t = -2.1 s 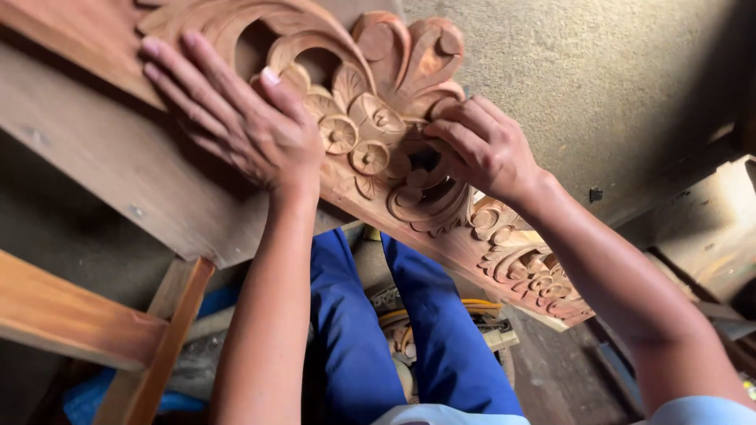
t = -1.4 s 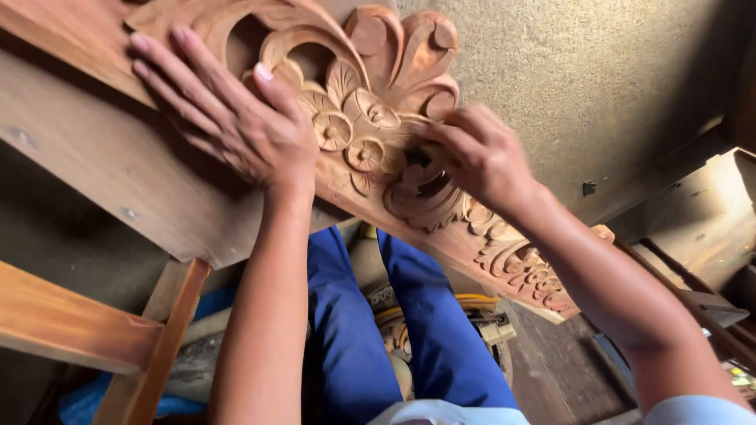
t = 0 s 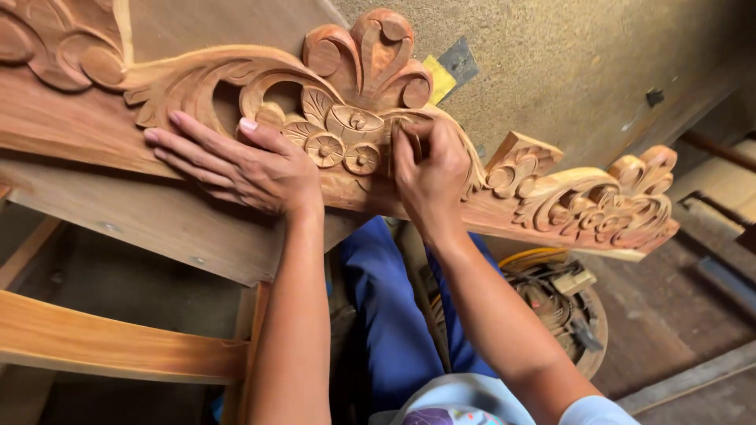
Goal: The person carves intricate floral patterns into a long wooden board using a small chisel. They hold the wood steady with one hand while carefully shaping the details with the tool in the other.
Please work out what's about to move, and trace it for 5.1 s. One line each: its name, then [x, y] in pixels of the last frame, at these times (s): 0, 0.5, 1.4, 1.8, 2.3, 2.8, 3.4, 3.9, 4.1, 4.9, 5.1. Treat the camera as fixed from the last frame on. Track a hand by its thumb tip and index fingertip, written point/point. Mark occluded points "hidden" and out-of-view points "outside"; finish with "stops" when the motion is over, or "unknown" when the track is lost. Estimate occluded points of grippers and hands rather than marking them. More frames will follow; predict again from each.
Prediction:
long carved wooden board: [344, 151] [341, 142] [338, 141] [333, 148] [320, 171] [327, 171] [327, 168] [326, 164] [331, 163] [329, 164] [326, 169]
small folded sandpaper piece: [409, 130] [412, 118] [401, 131] [462, 138] [364, 164] hidden hidden [378, 173] [378, 170] [380, 158] [387, 158]
left hand: [237, 121]/[171, 114] [235, 114]/[163, 105] [233, 115]/[160, 106] [230, 123]/[161, 114] [226, 145]/[163, 135] [233, 138]/[197, 141] [230, 142]/[182, 141] [231, 137]/[190, 137] [236, 132]/[193, 135] [228, 143]/[164, 132] [227, 143]/[162, 130]
right hand: [395, 132]/[404, 139] [396, 121]/[405, 130] [386, 133]/[403, 138] [430, 127]/[430, 113] [378, 171]/[364, 165] [385, 145]/[387, 145] [396, 153]/[386, 148] [395, 172]/[381, 166] [462, 128]/[448, 132] [376, 159]/[387, 162] [377, 160]/[387, 165]

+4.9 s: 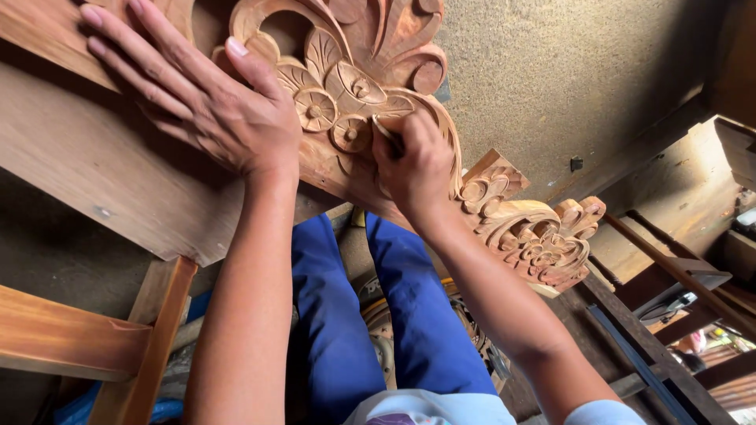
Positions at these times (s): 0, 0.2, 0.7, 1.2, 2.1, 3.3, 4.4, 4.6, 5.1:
long carved wooden board: [334, 119] [331, 121] [330, 110] [334, 111] [327, 112] [331, 112] [334, 116] [337, 108] [352, 94]
small folded sandpaper piece: [386, 131] [395, 132] [385, 135] [389, 130] [392, 131] [397, 117] [391, 155] [395, 195] [398, 127]
left hand: [222, 52]/[131, 10] [222, 50]/[129, 5] [220, 45]/[128, 1] [224, 46]/[133, 3] [224, 43]/[138, 13] [229, 49]/[167, 33] [230, 44]/[140, 10] [226, 47]/[135, 5] [240, 40]/outside
right hand: [381, 131]/[392, 138] [383, 132]/[392, 140] [386, 137]/[386, 136] [389, 130]/[404, 142] [384, 132]/[398, 135] [384, 125]/[399, 107] [389, 162]/[401, 178] [391, 193]/[394, 194] [391, 137]/[401, 141]

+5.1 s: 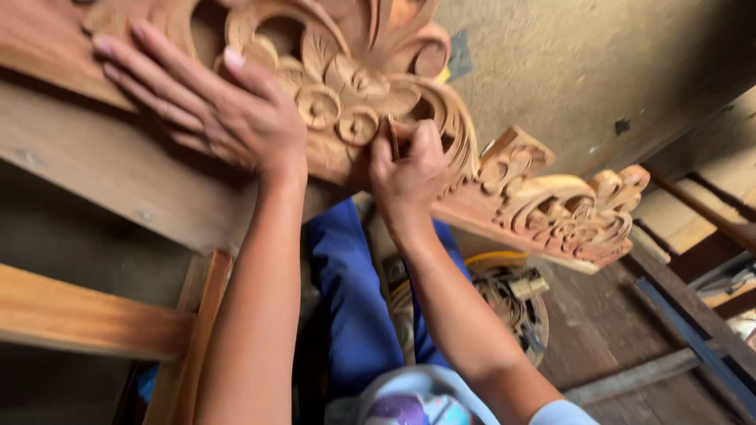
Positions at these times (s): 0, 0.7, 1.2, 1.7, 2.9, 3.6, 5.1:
long carved wooden board: [338, 113] [346, 143] [372, 291] [320, 391] [307, 224] [296, 229] [293, 235]
small folded sandpaper piece: [395, 133] [442, 199] [465, 308] [402, 414] [350, 191] [350, 200] [360, 191]
left hand: [227, 78]/[143, 51] [234, 84]/[150, 64] [330, 239]/[321, 230] outside/[404, 424] [259, 71]/[196, 26] [252, 80]/[184, 25] [253, 81]/[184, 31]
right hand: [388, 144]/[399, 147] [447, 185]/[442, 177] [463, 304]/[470, 306] [408, 423]/[415, 396] [381, 192]/[353, 177] [360, 200]/[354, 191] [362, 185]/[359, 181]

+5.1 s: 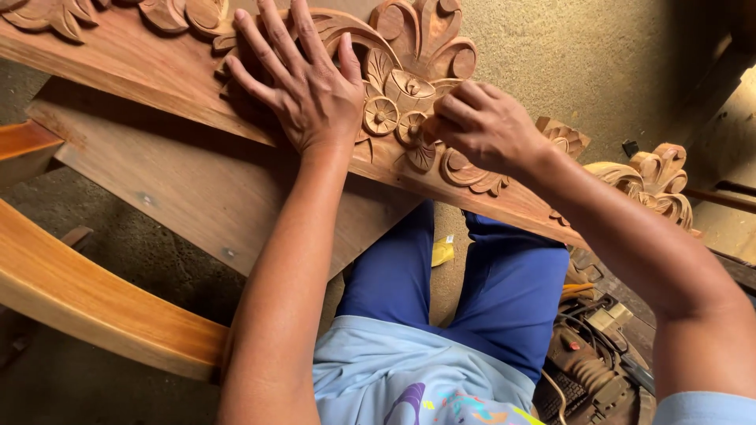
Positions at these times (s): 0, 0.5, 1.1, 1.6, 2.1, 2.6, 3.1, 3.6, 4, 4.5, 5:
long carved wooden board: [397, 120] [405, 118] [427, 122] [433, 128] [437, 112] [440, 120] [441, 124] [444, 130] [453, 133] stops
small folded sandpaper piece: [430, 132] [415, 160] [398, 157] [394, 157] [434, 162] [419, 165] [416, 168] [467, 200] [438, 190] [466, 202] [512, 231]
left hand: [343, 30]/outside [348, 29]/outside [352, 29]/outside [359, 31]/outside [357, 31]/outside [360, 31]/outside [363, 34]/outside [360, 35]/outside [371, 38]/[331, 4] stops
right hand: [432, 124]/[427, 123] [425, 154]/[414, 141] [410, 164]/[397, 141] [416, 161]/[412, 141] [439, 169]/[436, 154] [444, 181]/[435, 162] [431, 180]/[428, 162] [480, 200]/[475, 188] [460, 197]/[450, 178] [483, 209]/[486, 194] [522, 235]/[520, 219]

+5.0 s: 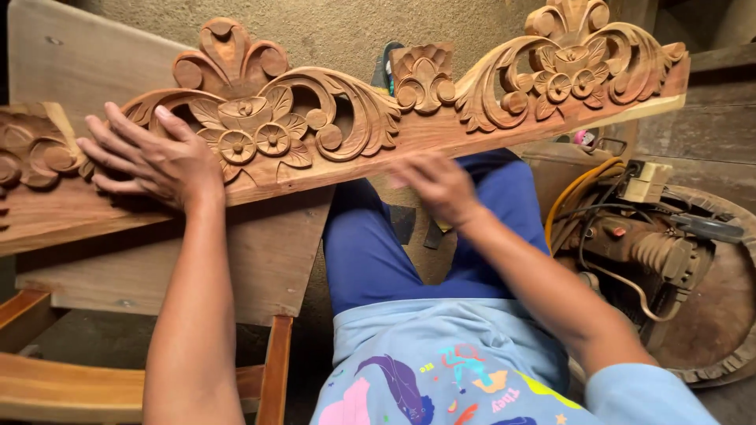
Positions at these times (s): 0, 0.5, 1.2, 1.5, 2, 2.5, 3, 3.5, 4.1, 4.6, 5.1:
long carved wooden board: [254, 142] [252, 145] [241, 151] [258, 143] [265, 143] [256, 147] [246, 146] [243, 149] [244, 145] [243, 144] [247, 149]
small folded sandpaper piece: [398, 178] [524, 177] [537, 142] [398, 182] [455, 163] [490, 162] [490, 169] [415, 188] [268, 202] [304, 199] [331, 197]
left hand: [157, 107]/[109, 103] [404, 160]/[376, 116] [159, 150]/[92, 154] [214, 134]/[151, 93] [220, 131]/[148, 97] [207, 128]/[137, 94] [201, 135]/[129, 99] [197, 136]/[121, 104] [194, 129]/[121, 98] stops
right hand: [411, 176]/[397, 165] [529, 181]/[537, 168] [534, 162]/[536, 141] [415, 185]/[400, 173] [464, 177]/[446, 158] [494, 176]/[471, 160] [490, 190]/[468, 173] [422, 190]/[402, 180] [298, 211]/[278, 198] [319, 202]/[299, 195] [332, 202]/[319, 193]

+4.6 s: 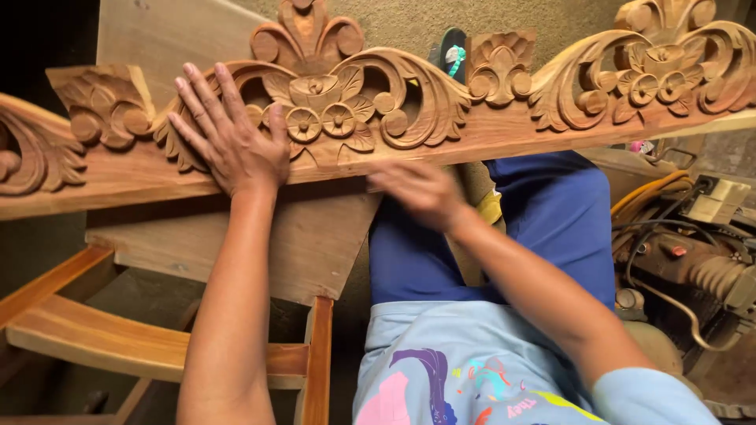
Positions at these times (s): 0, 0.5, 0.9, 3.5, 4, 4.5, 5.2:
long carved wooden board: [320, 120] [322, 126] [322, 123] hidden [326, 122] [333, 121] [337, 122]
small folded sandpaper piece: [376, 183] [403, 183] [406, 182] [621, 158] [692, 165] [677, 153] [588, 169]
right hand: [391, 188]/[371, 178] [403, 189]/[391, 179] [414, 184]/[406, 177] [595, 180]/[584, 158] [700, 152]/[707, 159] [677, 155]/[684, 155] [607, 155]/[607, 169]

